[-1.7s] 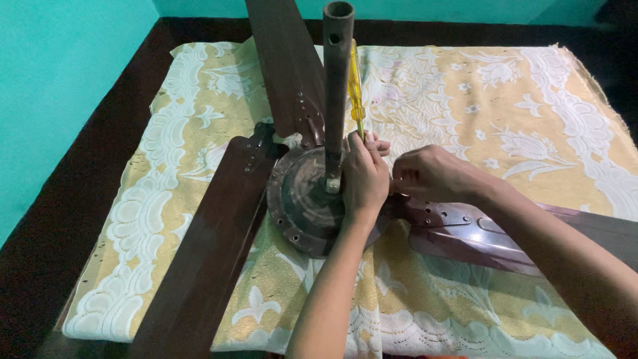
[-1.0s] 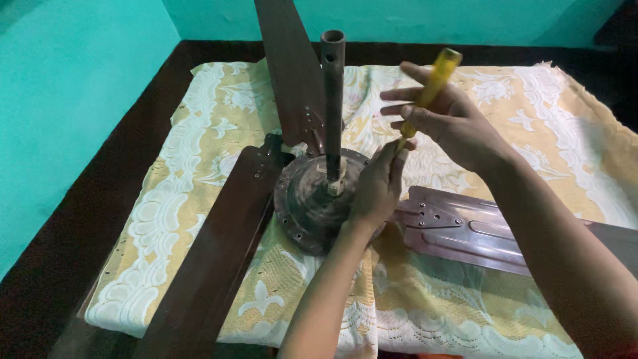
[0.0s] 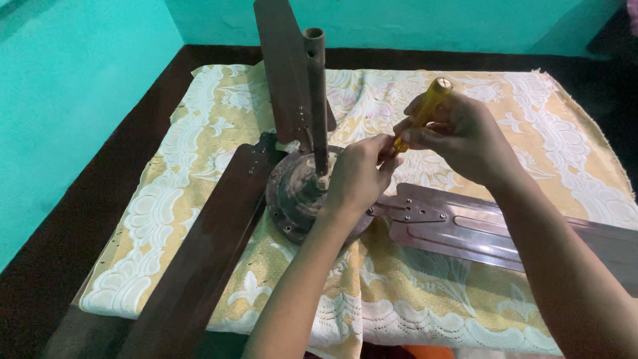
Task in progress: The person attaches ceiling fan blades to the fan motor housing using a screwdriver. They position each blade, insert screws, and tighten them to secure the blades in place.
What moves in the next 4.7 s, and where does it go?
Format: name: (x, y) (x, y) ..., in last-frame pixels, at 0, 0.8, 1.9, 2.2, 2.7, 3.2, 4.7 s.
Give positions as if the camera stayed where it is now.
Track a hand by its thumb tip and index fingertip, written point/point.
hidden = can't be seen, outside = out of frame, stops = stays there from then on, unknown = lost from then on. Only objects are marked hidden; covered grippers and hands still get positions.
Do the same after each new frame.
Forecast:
yellow-handled screwdriver: (402, 143) (399, 145) (385, 139) (390, 138) stops
left hand: (400, 157)/(393, 150) (404, 157)/(396, 151) (403, 145)/(389, 134) (406, 144)/(393, 131) (414, 128)/(395, 118) (411, 132)/(392, 132) (406, 137)/(395, 139)
right hand: (411, 132)/(408, 115) (405, 131)/(413, 114) (387, 114)/(398, 81) (390, 102)/(388, 81) (388, 107)/(395, 78) (392, 100)/(389, 81) (408, 105)/(412, 83)

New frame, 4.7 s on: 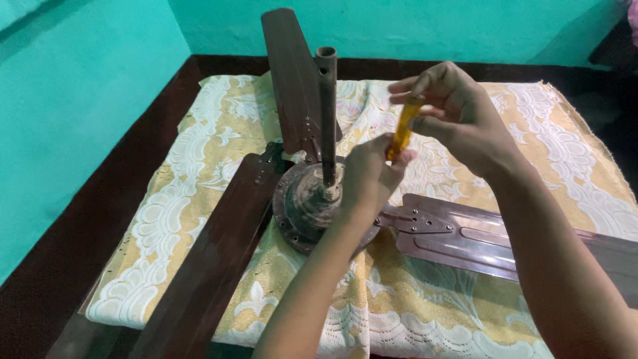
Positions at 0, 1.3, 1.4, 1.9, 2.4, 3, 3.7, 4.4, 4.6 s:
yellow-handled screwdriver: (396, 150) (388, 153) (387, 156) (389, 156) (389, 161) (394, 154) (401, 157) (386, 158) (387, 156)
left hand: (414, 151)/(402, 153) (397, 159)/(392, 149) (397, 162)/(396, 150) (395, 167)/(387, 155) (398, 170)/(383, 151) (397, 168)/(396, 161) (401, 171)/(395, 159) (392, 170)/(390, 161) (393, 171)/(390, 167)
right hand: (417, 122)/(421, 100) (400, 139)/(408, 81) (391, 132)/(390, 82) (386, 126)/(402, 99) (387, 134)/(402, 100) (389, 138)/(400, 79) (389, 118)/(396, 106) (396, 128)/(388, 99) (398, 132)/(392, 90)

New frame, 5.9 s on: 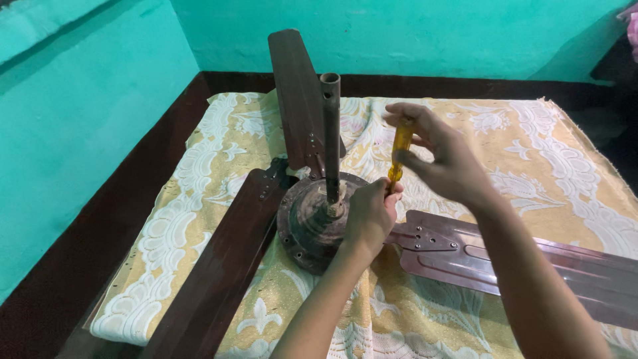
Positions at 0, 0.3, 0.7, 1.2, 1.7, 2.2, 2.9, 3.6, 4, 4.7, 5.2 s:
yellow-handled screwdriver: (396, 174) (396, 172) (387, 175) (386, 171) (400, 175) (387, 167) (427, 156) (353, 205) (359, 188) (503, 292) (439, 188)
ceiling fan motor with downrod and attached blades: (331, 220) (331, 220) (331, 220) (331, 220) (331, 220) (331, 220) (331, 220) (337, 231) (340, 222) (339, 221) (345, 222)
left hand: (398, 190)/(398, 188) (399, 191)/(397, 190) (388, 193)/(392, 191) (397, 179)/(391, 164) (398, 255)/(387, 184) (388, 243)/(377, 193) (395, 240)/(375, 179) (307, 206)/(277, 184) (321, 225)/(300, 196) (339, 238)/(296, 211) (375, 269)/(319, 241)
right hand: (389, 154)/(390, 106) (389, 154)/(416, 140) (398, 139)/(387, 99) (382, 144)/(374, 126) (387, 115)/(415, 141) (372, 128)/(374, 157) (448, 92)/(459, 128) (330, 208)/(332, 197) (337, 199)/(338, 189) (428, 236)/(444, 235) (424, 181)/(422, 167)

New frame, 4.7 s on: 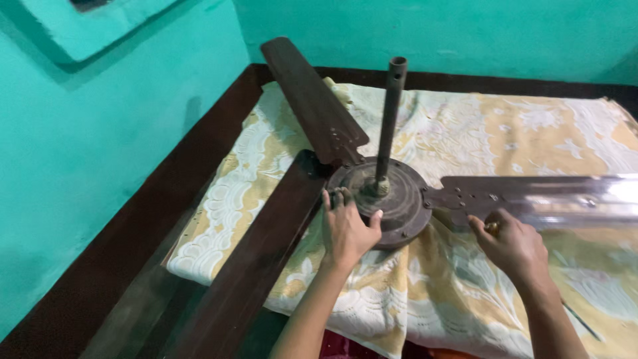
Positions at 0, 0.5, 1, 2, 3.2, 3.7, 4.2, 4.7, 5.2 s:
yellow-handled screwdriver: (538, 277) (480, 178) (461, 210) (459, 196) hidden (380, 232) (352, 220) (342, 213) (326, 188)
brown metal fan blade: (259, 257) (259, 257) (259, 257) (259, 257) (277, 237) (275, 236) (278, 240) (277, 223) (218, 188)
left hand: (381, 213)/(342, 187) (414, 241)/(364, 213) (339, 169)/(321, 159) (330, 190)/(314, 193) (290, 164)/(279, 164) (290, 156)/(276, 160) (306, 170)/(282, 168) (272, 158)/(263, 165) (269, 110)/(240, 109)
right hand: (465, 220)/(481, 222) (464, 171)/(463, 157) (432, 207)/(432, 197) (416, 175)/(416, 163) (372, 208)/(353, 193) (358, 219)/(343, 195) (329, 185)/(314, 164) (322, 174)/(320, 159) (315, 132)/(312, 116)

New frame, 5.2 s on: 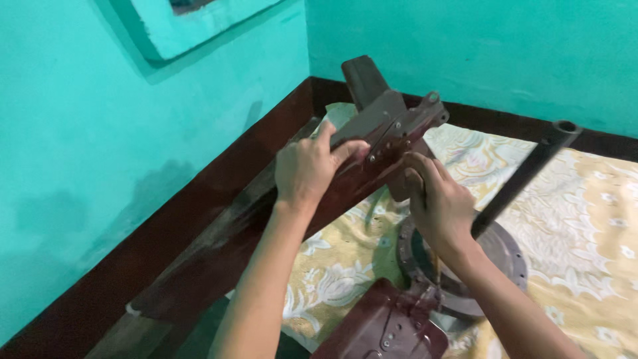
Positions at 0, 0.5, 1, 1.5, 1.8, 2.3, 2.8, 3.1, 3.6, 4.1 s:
yellow-handled screwdriver: (435, 254) (617, 302) (557, 328) stops
brown metal fan blade: (284, 214) (528, 225) outside outside outside outside outside (637, 306) (627, 297) outside
left hand: (364, 145)/(329, 137) (547, 85)/(473, 54) outside unknown
right hand: (410, 176)/(409, 157) (628, 194)/outside (547, 249)/(552, 231) outside outside outside (609, 233)/(621, 254) (595, 261)/(614, 283) (606, 251)/(614, 277) (515, 212)/(502, 205)

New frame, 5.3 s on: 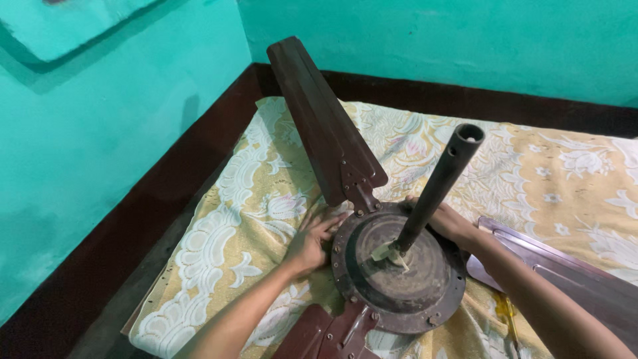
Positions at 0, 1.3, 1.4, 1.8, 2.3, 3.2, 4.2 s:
ceiling fan motor with downrod and attached blades: (398, 265) (398, 265) (398, 265) (398, 265) (398, 265) (441, 266) (409, 263)
left hand: (339, 249)/(343, 239) (427, 290)/(426, 276) (425, 288)/(426, 272) (408, 273)/(409, 252) (375, 277)/(376, 255) (331, 248)/(334, 220) (329, 241)/(325, 240)
right hand: (415, 203)/(406, 208) (440, 297)/(433, 283) (458, 303)/(449, 295) (479, 310)/(474, 300) (436, 267)/(439, 225) (457, 223)/(448, 235) (406, 218)/(409, 237)

